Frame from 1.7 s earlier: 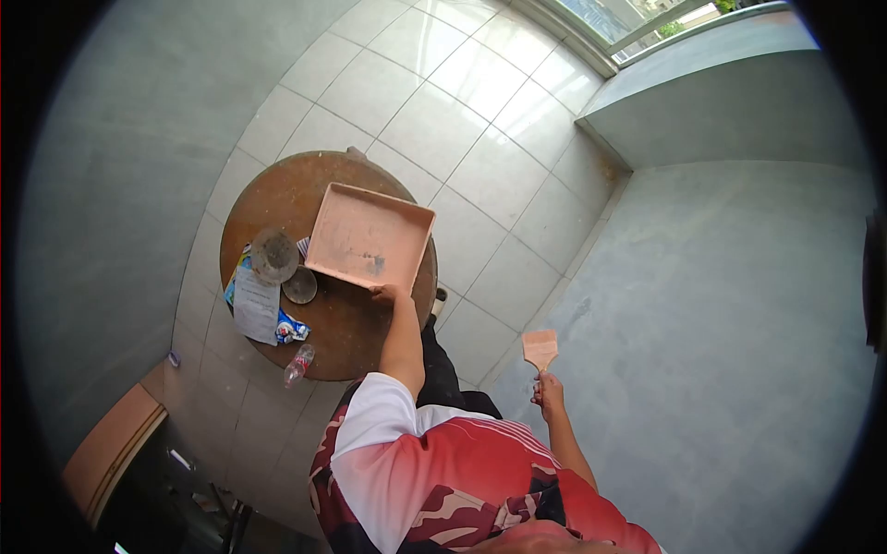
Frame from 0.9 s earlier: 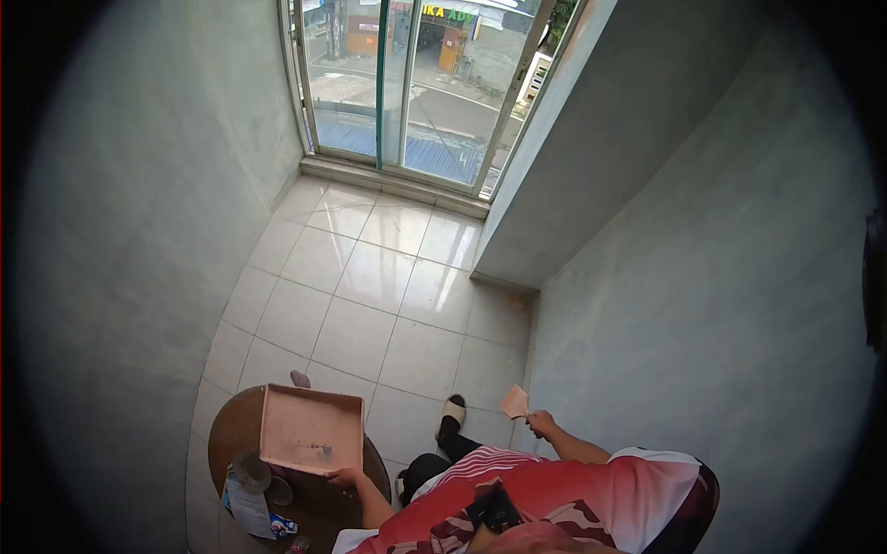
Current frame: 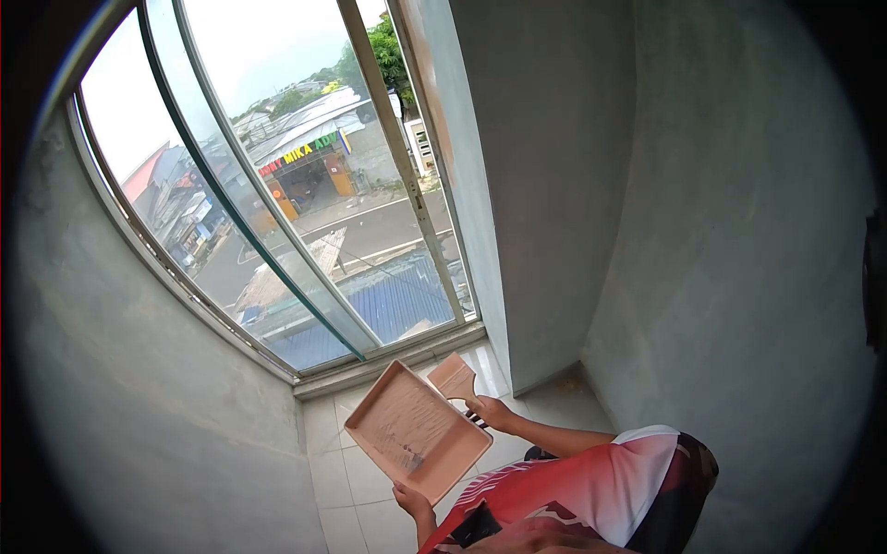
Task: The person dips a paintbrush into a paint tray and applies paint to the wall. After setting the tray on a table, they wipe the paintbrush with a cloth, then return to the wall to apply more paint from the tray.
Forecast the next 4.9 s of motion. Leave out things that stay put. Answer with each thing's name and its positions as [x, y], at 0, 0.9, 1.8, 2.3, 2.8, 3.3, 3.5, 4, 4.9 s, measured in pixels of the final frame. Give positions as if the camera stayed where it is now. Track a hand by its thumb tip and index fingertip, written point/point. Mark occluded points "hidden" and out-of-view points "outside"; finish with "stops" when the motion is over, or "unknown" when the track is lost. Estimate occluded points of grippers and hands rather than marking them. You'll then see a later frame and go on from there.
peach plastic paint tray: [417, 432] [433, 395] [385, 408] [430, 414] [427, 417] [430, 417] [428, 417] [443, 412] [441, 410]
paintbrush with orange-tipped wooden handle: [462, 389] [468, 379] [396, 444] [433, 435] [414, 401] [421, 403] [409, 405] [414, 407] [418, 406]
left hand: [395, 484]/[404, 485] [419, 411]/[430, 415] [348, 393]/[366, 402] [387, 399]/[407, 410] [388, 399]/[408, 407] [390, 394]/[409, 406] [392, 394]/[410, 407] [403, 393]/[420, 405] [405, 392]/[421, 402]
right hand: [467, 405]/[466, 411] [461, 397]/[467, 392] [385, 465]/[396, 463] [442, 454]/[449, 447] [414, 409]/[419, 401] [427, 409]/[433, 405] [411, 410]/[416, 404] [418, 414]/[424, 411] [418, 407]/[425, 404]

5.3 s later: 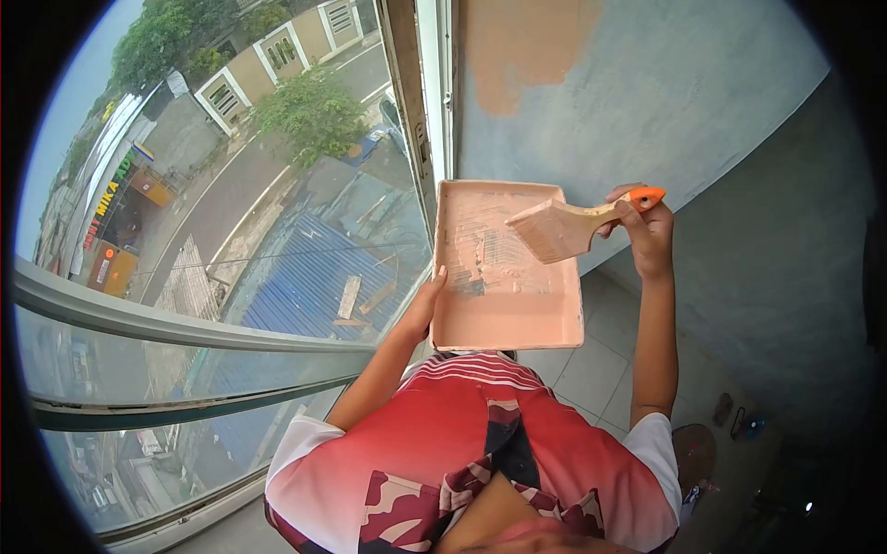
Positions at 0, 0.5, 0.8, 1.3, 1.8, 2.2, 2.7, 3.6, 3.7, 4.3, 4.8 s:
paintbrush with orange-tipped wooden handle: [585, 222] [588, 268] [595, 285] [601, 295] [602, 300] [587, 304] hidden outside outside [629, 11] outside
right hand: [619, 202]/[612, 199] [627, 261]/[620, 256] [634, 284]/[627, 281] [636, 297]/[627, 297] [636, 302]/[629, 302] [620, 305]/[613, 302] unknown

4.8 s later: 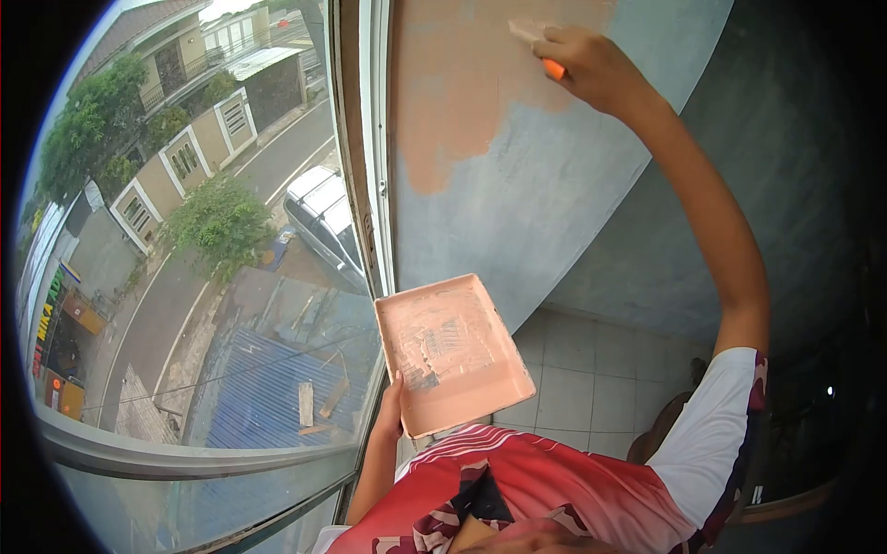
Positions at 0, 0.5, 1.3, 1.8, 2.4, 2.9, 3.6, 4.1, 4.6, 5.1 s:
paintbrush with orange-tipped wooden handle: [536, 42] [568, 52] [582, 48] [490, 203] [502, 138] [555, 70] [524, 243] [559, 406] [495, 404] [481, 410]
right hand: [547, 58]/[549, 54] [573, 52]/[582, 54] [577, 48]/[587, 51] [484, 203]/[499, 204] [492, 174]/[499, 174] [550, 68]/[565, 72] [526, 244]/[530, 245] [573, 398]/[570, 400] [493, 426]/[494, 413] [478, 427]/[476, 410]

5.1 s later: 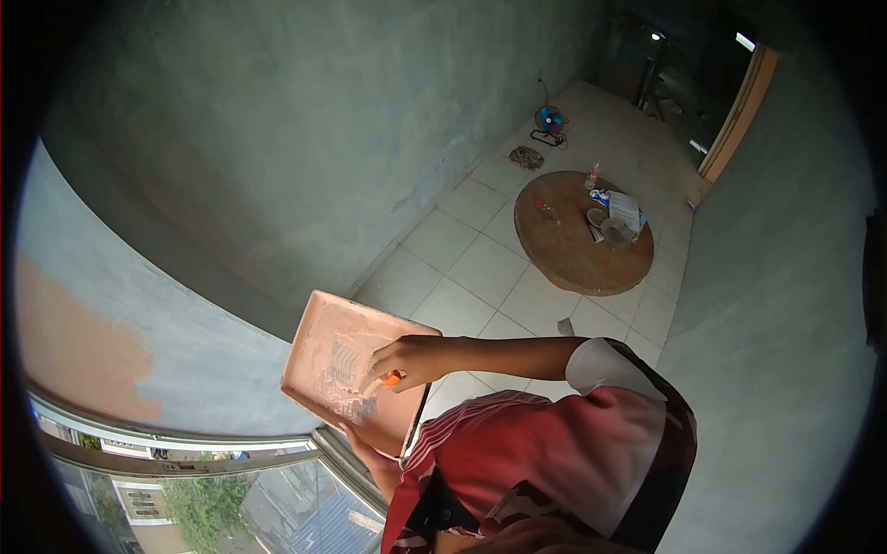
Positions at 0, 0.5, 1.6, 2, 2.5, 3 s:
peach plastic paint tray: [358, 371] [362, 370] [333, 392] [328, 417] [314, 416] [330, 398]
paintbrush with orange-tipped wooden handle: [380, 381] [363, 349] [278, 398] [313, 434] [305, 349] [373, 325]
left hand: [341, 423]/[356, 408] [349, 427]/[362, 411] [321, 443]/[329, 426] [313, 460]/[324, 445] [297, 466]/[313, 447] [322, 447]/[333, 432]
right hand: [393, 391]/[378, 384] [369, 346]/[362, 338] [287, 393]/[278, 393] [325, 431]/[317, 432] [318, 321]/[312, 330] [386, 301]/[382, 307]

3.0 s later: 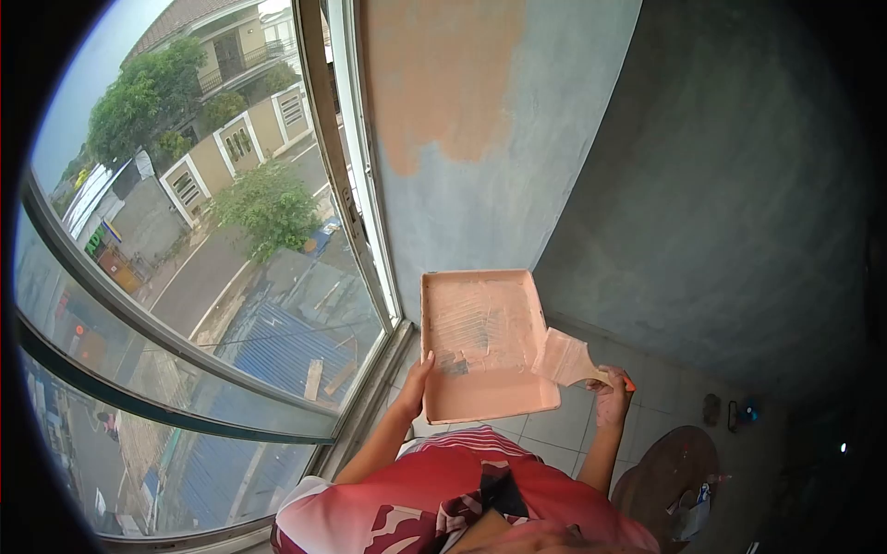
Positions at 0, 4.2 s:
peach plastic paint tray: [486, 345] [439, 339]
paintbrush with orange-tipped wooden handle: [585, 368] outside
left hand: [430, 352]/[445, 356] [382, 331]/[401, 342]
right hand: [614, 373]/[605, 370] outside

